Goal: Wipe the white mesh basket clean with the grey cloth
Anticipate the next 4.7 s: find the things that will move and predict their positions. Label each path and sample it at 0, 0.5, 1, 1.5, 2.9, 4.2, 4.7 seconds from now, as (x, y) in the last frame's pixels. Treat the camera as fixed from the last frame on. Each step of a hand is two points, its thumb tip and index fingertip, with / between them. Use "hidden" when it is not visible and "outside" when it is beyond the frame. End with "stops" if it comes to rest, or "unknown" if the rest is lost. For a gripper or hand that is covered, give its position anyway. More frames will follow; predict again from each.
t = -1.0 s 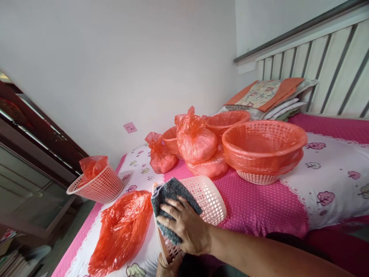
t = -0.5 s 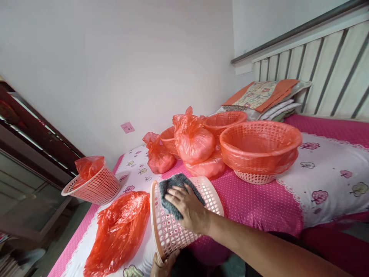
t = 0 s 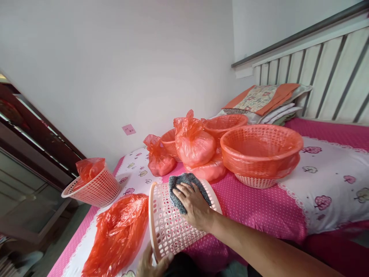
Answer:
white mesh basket: (184, 220) (183, 220) (185, 218) (184, 221) (185, 210) (184, 214) (184, 218)
grey cloth: (186, 190) (188, 192) (197, 184) (197, 187) (167, 214) (199, 184) (197, 184)
right hand: (178, 213)/(172, 191) (182, 214)/(174, 194) (196, 191)/(193, 180) (188, 198)/(183, 184) (161, 246)/(151, 223) (199, 195)/(196, 181) (196, 192)/(192, 180)

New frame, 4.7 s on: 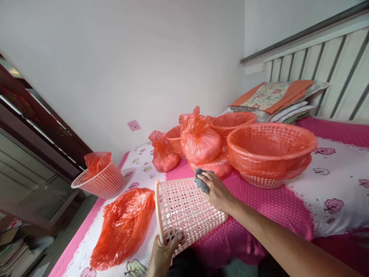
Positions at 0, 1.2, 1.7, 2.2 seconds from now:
grey cloth: (201, 181) (175, 213) (183, 196) (203, 181)
left hand: (183, 234)/(183, 234) (180, 233)/(174, 232) (183, 232)/(183, 228) (181, 242)/(183, 236)
right hand: (201, 189)/(196, 177) (166, 256)/(156, 220) (180, 221)/(171, 200) (202, 183)/(200, 183)

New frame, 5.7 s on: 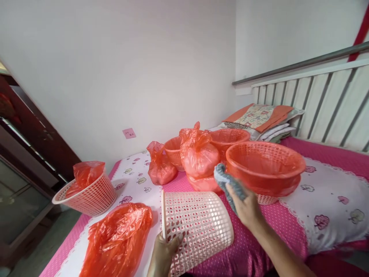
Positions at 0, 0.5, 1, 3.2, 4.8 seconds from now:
grey cloth: (228, 185) (215, 199) (212, 198) (185, 220) (204, 205)
left hand: (184, 231)/(182, 227) (188, 238)/(185, 235) (190, 242)/(185, 239) unknown
right hand: (229, 186)/(224, 178) (217, 205)/(212, 190) (211, 206)/(206, 194) (177, 254)/(166, 223) (197, 214)/(188, 201)

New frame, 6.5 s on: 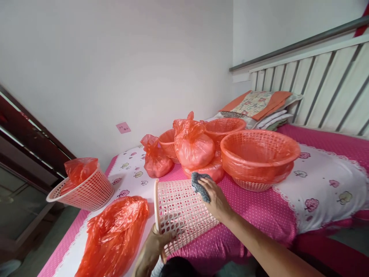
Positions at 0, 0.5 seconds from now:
grey cloth: (201, 185) (176, 216)
right hand: (201, 192)/(196, 180) (167, 252)/(159, 227)

